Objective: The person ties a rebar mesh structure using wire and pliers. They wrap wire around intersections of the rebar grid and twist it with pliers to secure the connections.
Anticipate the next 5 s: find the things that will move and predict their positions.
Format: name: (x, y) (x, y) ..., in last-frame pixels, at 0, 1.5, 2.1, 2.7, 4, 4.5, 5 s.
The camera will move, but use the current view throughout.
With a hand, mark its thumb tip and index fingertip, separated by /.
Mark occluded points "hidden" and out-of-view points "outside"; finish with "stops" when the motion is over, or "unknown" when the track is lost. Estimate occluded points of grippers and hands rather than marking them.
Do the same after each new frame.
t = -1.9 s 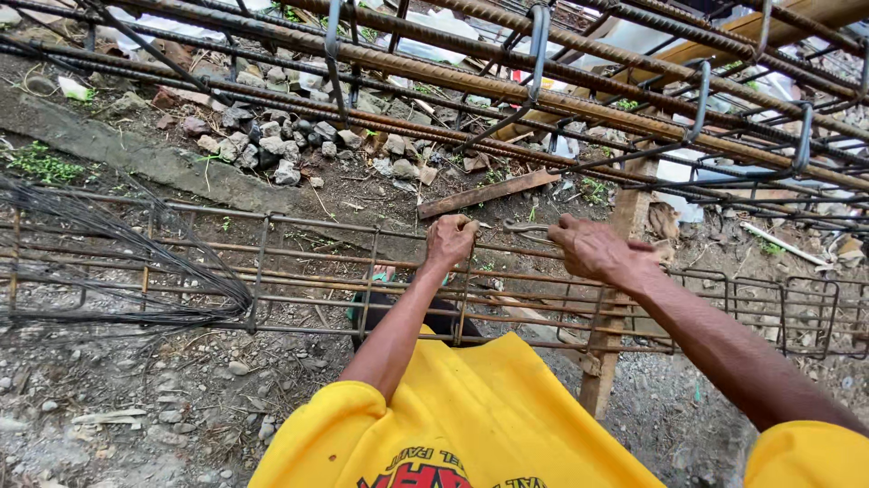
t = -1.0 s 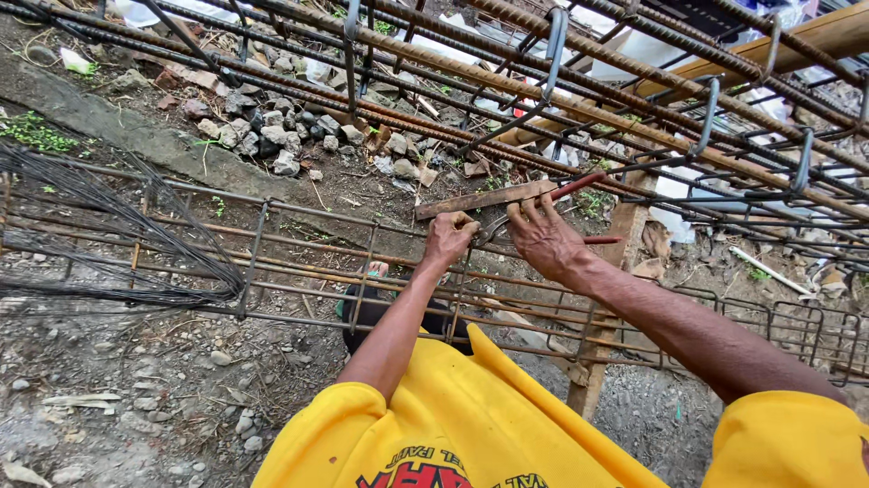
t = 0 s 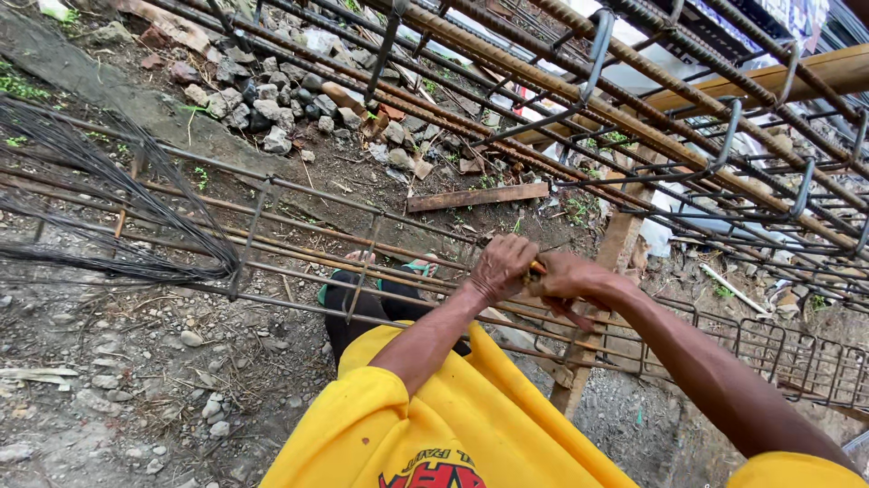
red-handled pliers: (538, 271) (544, 261) (551, 265) (556, 258) (554, 253) (566, 270) (559, 305)
left hand: (520, 269)/(533, 256) (541, 260)/(548, 234) (550, 262)/(554, 236) (555, 260)/(558, 246) (547, 247)/(560, 234) (558, 273)/(550, 264) (551, 312)/(545, 298)
right hand: (522, 297)/(539, 289) (564, 293)/(556, 279) (580, 296)/(562, 281) (577, 269)/(565, 267) (582, 256)/(572, 220) (575, 287)/(581, 271) (567, 321)/(573, 306)

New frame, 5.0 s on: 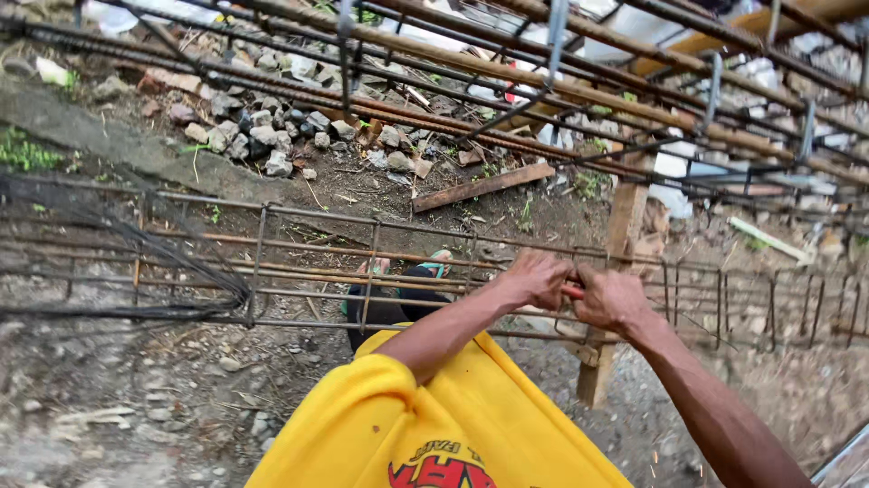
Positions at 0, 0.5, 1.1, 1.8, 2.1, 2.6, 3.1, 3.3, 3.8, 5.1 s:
red-handled pliers: (570, 289) (496, 390) (528, 441) (557, 482) (574, 486) (595, 487) (634, 454) (642, 443) (640, 440) (647, 415)
left hand: (563, 296)/(555, 283) (490, 405)/(473, 376) (520, 427)/(500, 413) (551, 479)/(532, 470) (601, 420)/(601, 384) (582, 328)/(599, 304) (565, 334)/(578, 306) (567, 336)/(581, 302) (563, 369)/(539, 337) (554, 332)/(542, 331)
right hand: (580, 304)/(585, 287) (500, 427)/(508, 406) (509, 407)/(498, 442) (547, 479)/(549, 479) (564, 483)/(552, 465) (573, 471)/(574, 459) (621, 442)/(611, 434) (625, 431)/(621, 423) (626, 433)/(620, 425) (633, 413)/(626, 407)

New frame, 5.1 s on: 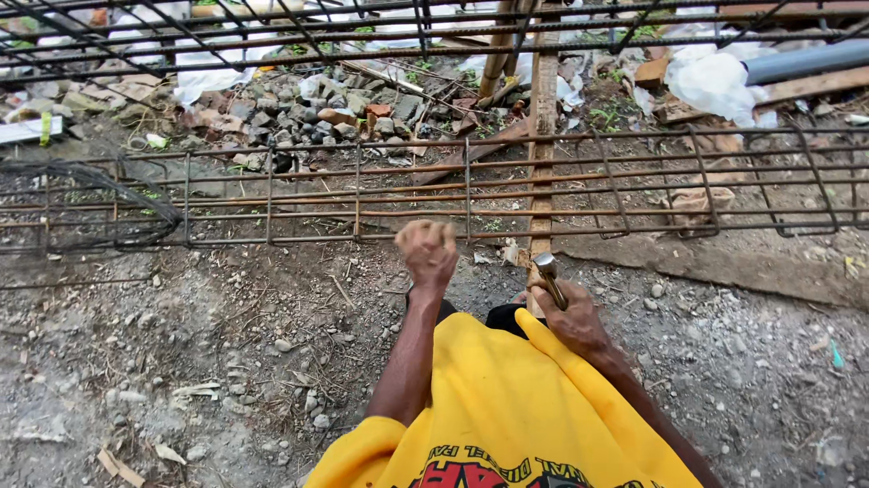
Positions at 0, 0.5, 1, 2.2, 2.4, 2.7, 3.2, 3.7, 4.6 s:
red-handled pliers: (557, 293) (547, 306) (507, 285) (474, 258) (471, 255) stops
left hand: (451, 224)/(447, 230) (454, 224)/(453, 233) (460, 241)/(449, 234) (421, 215)/(428, 218) (422, 217)/(430, 219) (423, 215)/(431, 218) (431, 223)/(435, 228) (441, 234)/(444, 230) (447, 239)/(449, 242)
right hand: (535, 291)/(531, 288) (528, 301)/(527, 297) (496, 284)/(497, 281) (455, 250)/(461, 250) (450, 240)/(457, 252) (445, 238)/(450, 259) (446, 239)/(448, 247) stops

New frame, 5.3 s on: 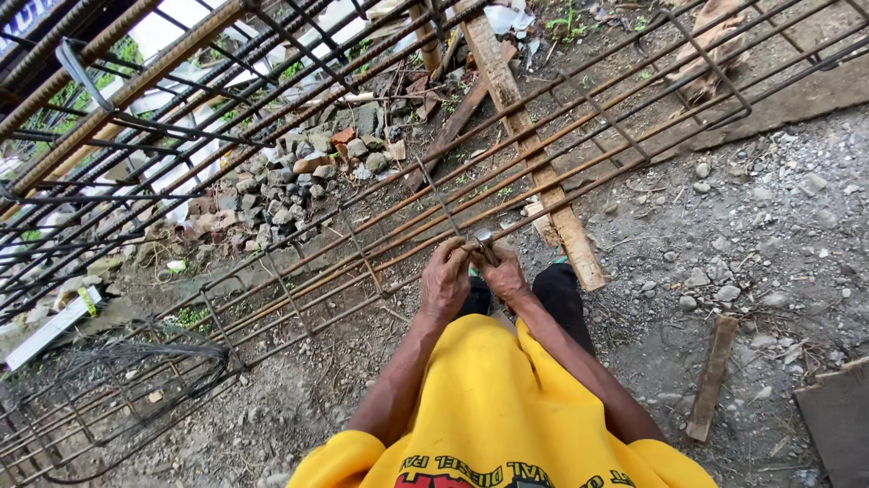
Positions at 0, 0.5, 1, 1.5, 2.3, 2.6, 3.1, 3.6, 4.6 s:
red-handled pliers: (492, 256) (492, 255) (492, 256) (485, 260) (486, 253) (484, 253) (486, 251) (488, 252) (470, 264)
right hand: (469, 250)/(471, 254) (467, 250)/(471, 253) (466, 250)/(471, 254) (473, 259)/(477, 258) (478, 258)/(476, 257) (478, 256)/(479, 258) (477, 254)/(479, 256) (476, 251)/(482, 256) (448, 281)/(470, 270)

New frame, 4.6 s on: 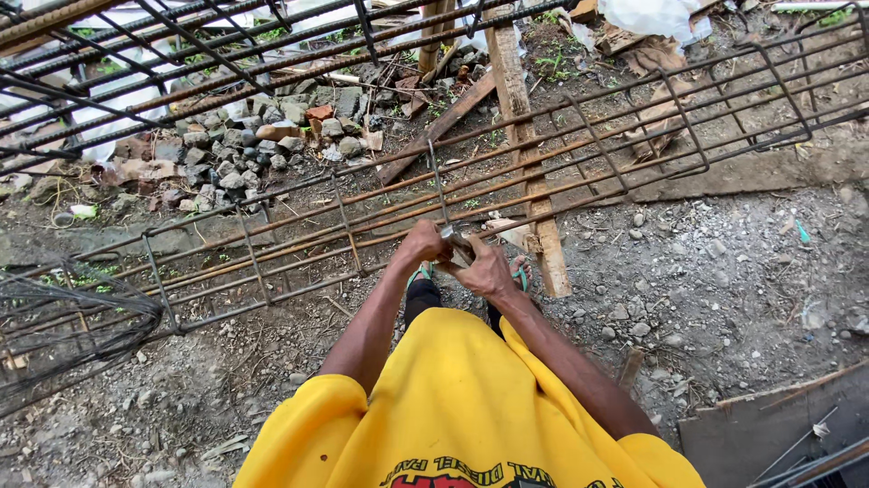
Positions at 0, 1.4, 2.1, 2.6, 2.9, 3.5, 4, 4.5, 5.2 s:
red-handled pliers: (462, 252) (456, 295) (484, 287) (477, 305) (480, 312) (472, 300) (477, 312) (484, 311) (498, 312)
left hand: (444, 244)/(443, 252) (458, 241)/(451, 258) (462, 241)/(450, 255) (451, 278)/(450, 281) (453, 283)/(445, 286) (481, 261)/(474, 269) (478, 261)/(486, 272) (494, 269)/(491, 289) (500, 268)/(507, 276)
right hand: (438, 265)/(459, 259) (450, 266)/(454, 277) (480, 298)/(474, 286) (470, 309)/(461, 291) (468, 306)/(471, 288) (471, 318)/(473, 297) (475, 346)/(470, 348) (467, 343)/(487, 339) (483, 347)/(495, 348)

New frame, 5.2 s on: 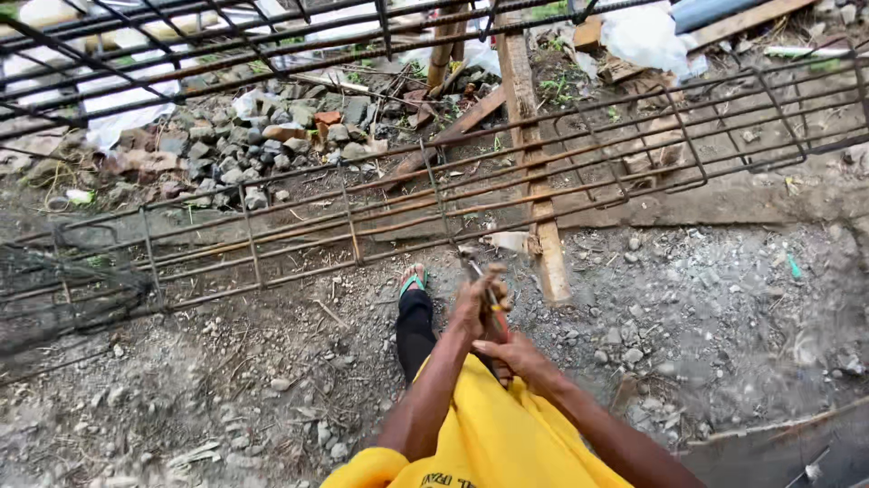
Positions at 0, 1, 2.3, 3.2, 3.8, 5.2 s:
red-handled pliers: (493, 309) (550, 330) (490, 200) (489, 199) (446, 176) (446, 161)
left hand: (498, 263)/(503, 272) (515, 271)/(534, 264) (426, 152)/(438, 143) (419, 139)/(425, 149) (420, 134)/(425, 135) (417, 120)/(422, 129)
right hand: (475, 345)/(487, 347) (526, 330)/(527, 329) (467, 178)/(473, 193) (468, 179)/(469, 187) (432, 158)/(431, 159) (431, 143)/(430, 145)

